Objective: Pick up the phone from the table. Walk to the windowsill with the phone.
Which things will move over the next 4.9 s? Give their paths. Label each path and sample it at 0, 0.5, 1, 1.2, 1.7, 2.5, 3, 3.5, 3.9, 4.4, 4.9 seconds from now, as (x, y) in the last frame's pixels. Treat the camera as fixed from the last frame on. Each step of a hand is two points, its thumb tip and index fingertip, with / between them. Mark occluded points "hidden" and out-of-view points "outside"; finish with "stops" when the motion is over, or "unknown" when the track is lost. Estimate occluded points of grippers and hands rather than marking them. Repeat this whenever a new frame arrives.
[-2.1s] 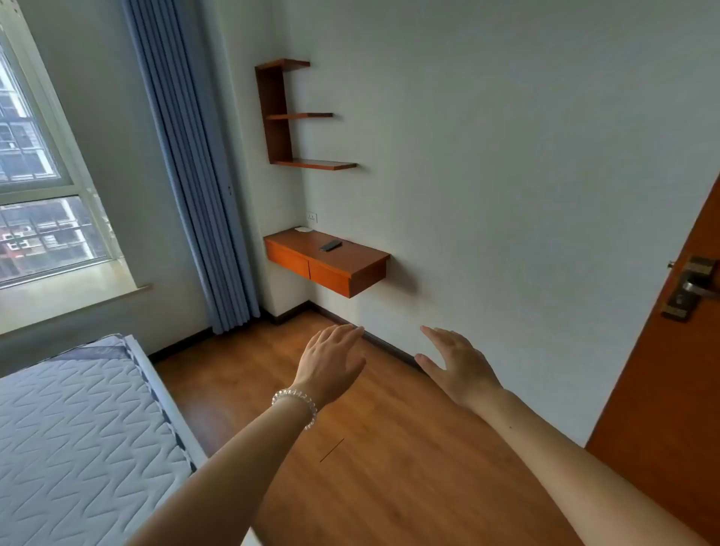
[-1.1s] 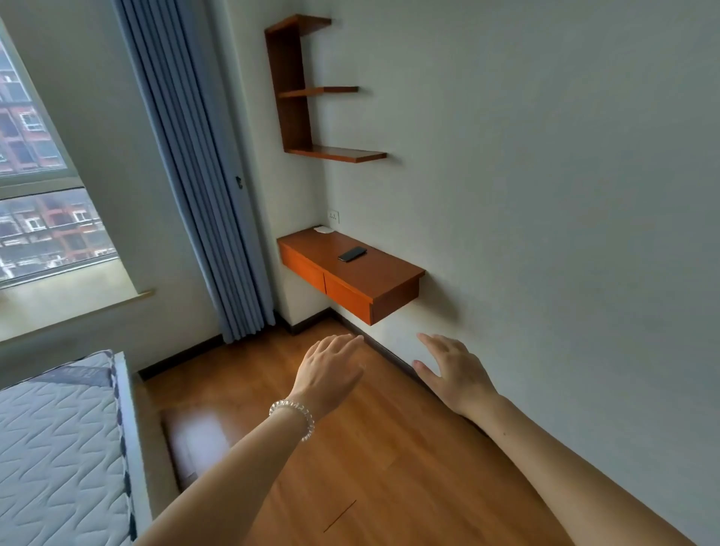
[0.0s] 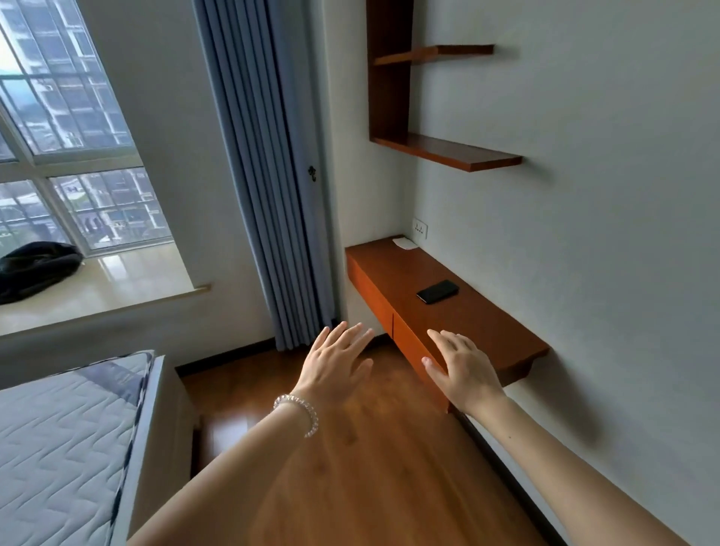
black smartphone: (438, 292) (438, 292) (438, 292) (438, 292) (438, 292) (438, 292) (438, 292) (429, 288) (409, 268) (354, 250) (277, 254)
left hand: (370, 357)/(371, 326) (366, 296)/(370, 278) (391, 247)/(391, 236) (396, 245)/(396, 235) (394, 240)/(397, 232) (406, 242)/(409, 236) (403, 252)/(404, 248) (395, 253)/(395, 247) (377, 252)/(376, 246) (328, 245)/(324, 238) (250, 254)/(243, 245)
right hand: (424, 356)/(429, 330) (409, 299)/(417, 284) (431, 252)/(438, 244) (431, 250)/(437, 242) (426, 249)/(434, 244) (444, 286)/(425, 269) (445, 292)/(426, 284) (436, 294)/(424, 279) (413, 277)/(406, 260) (356, 259)/(351, 245) (282, 261)/(271, 249)

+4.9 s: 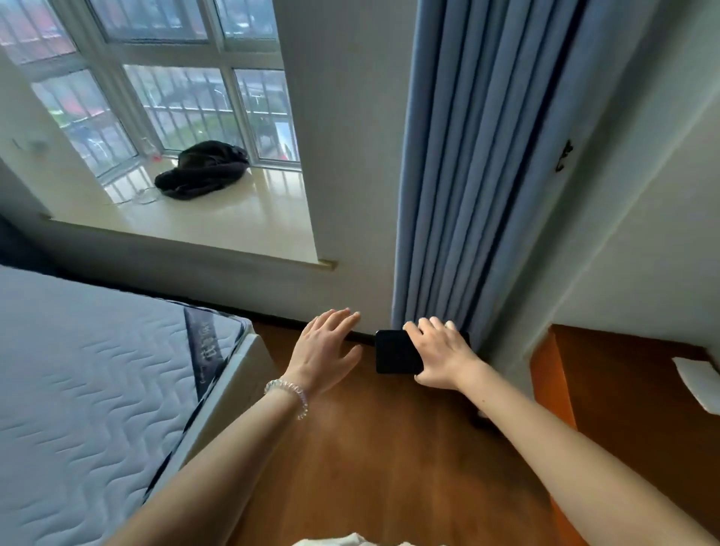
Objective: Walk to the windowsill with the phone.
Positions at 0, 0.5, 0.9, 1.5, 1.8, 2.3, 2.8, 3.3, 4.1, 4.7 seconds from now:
black smartphone: (414, 352) (357, 288) (336, 233) (282, 216) (237, 192) (199, 188) (173, 172) (129, 176) (73, 163) (89, 148)
left hand: (359, 346)/(357, 313) (308, 292)/(302, 269) (296, 234)/(285, 220) (249, 222)/(237, 210) (199, 197)/(189, 187) (162, 192)/(153, 185) (131, 173)/(121, 169) (84, 178)/(74, 175) (23, 166)/(18, 161) (42, 143)/(41, 137)
right hand: (417, 370)/(409, 330) (363, 304)/(354, 278) (341, 246)/(331, 226) (289, 222)/(278, 213) (241, 201)/(233, 190) (205, 195)/(196, 187) (180, 177)/(171, 172) (137, 180)/(129, 176) (81, 169)/(76, 163) (92, 154)/(94, 149)

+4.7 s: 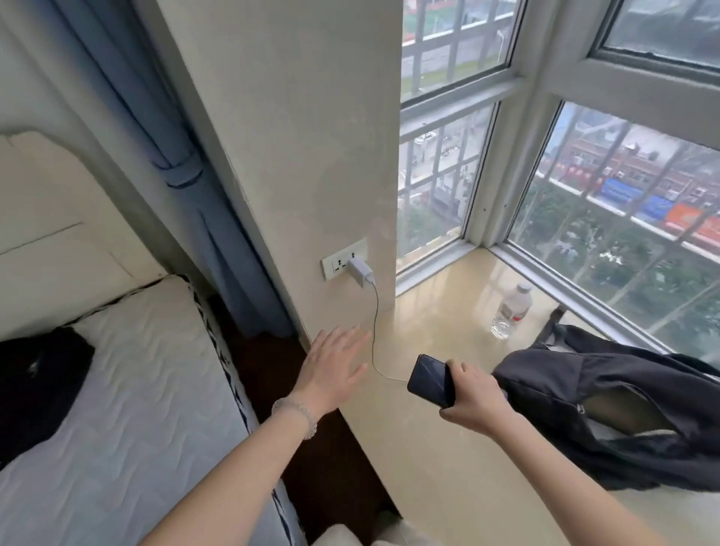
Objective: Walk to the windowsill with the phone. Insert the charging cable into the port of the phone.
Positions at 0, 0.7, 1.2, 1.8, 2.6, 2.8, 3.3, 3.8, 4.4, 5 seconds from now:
black smartphone: (446, 385) (487, 378) (492, 383) (486, 391) (510, 360) (523, 346) (529, 329) (514, 333) (506, 332) (500, 333)
white charging cable: (386, 377) (386, 377) (386, 377) (440, 370) (460, 332) (458, 299) (447, 330) (442, 335) (439, 346) (436, 357)
left hand: (365, 359)/(367, 327) (430, 321)/(443, 305) (450, 337)/(453, 328) (455, 359)/(449, 355) (494, 317)/(488, 312) (505, 290)/(500, 283) (493, 285)/(498, 282) (479, 290)/(484, 287) (471, 295)/(474, 295) (462, 299)/(466, 299)
right hand: (447, 408)/(451, 381) (473, 393)/(495, 371) (477, 393)/(501, 381) (473, 398)/(494, 388) (491, 369)/(522, 353) (502, 356)/(535, 335) (506, 343)/(541, 310) (491, 350)/(527, 314) (485, 346)/(517, 313) (485, 346)/(507, 313)

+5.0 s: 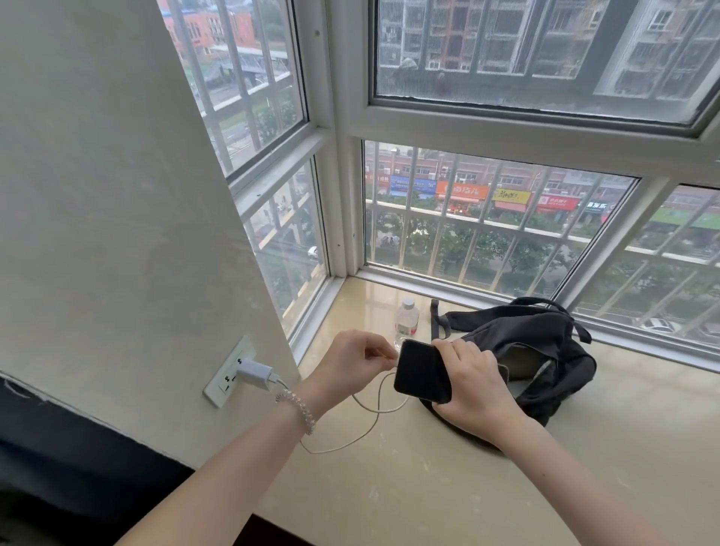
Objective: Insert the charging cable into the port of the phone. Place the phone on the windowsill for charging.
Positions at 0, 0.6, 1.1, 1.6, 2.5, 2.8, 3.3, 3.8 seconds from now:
black smartphone: (436, 373) (415, 370) (395, 369) (387, 367) (346, 386) (338, 394) (336, 404) (337, 406)
white charging cable: (377, 414) (361, 436) (342, 466) stops
left hand: (391, 361)/(396, 360) (382, 380)/(395, 356) (375, 367)/(377, 367) (371, 380)/(373, 379) (332, 401)/(335, 397) (323, 409)/(329, 403) (319, 415)/(324, 409) (319, 414)/(321, 407)
right hand: (432, 393)/(431, 350) (418, 381)/(398, 348) (418, 364)/(387, 326) (393, 366)/(389, 367) (359, 383)/(353, 382) (349, 395)/(347, 397) (345, 405)/(345, 405) (345, 406)/(348, 407)

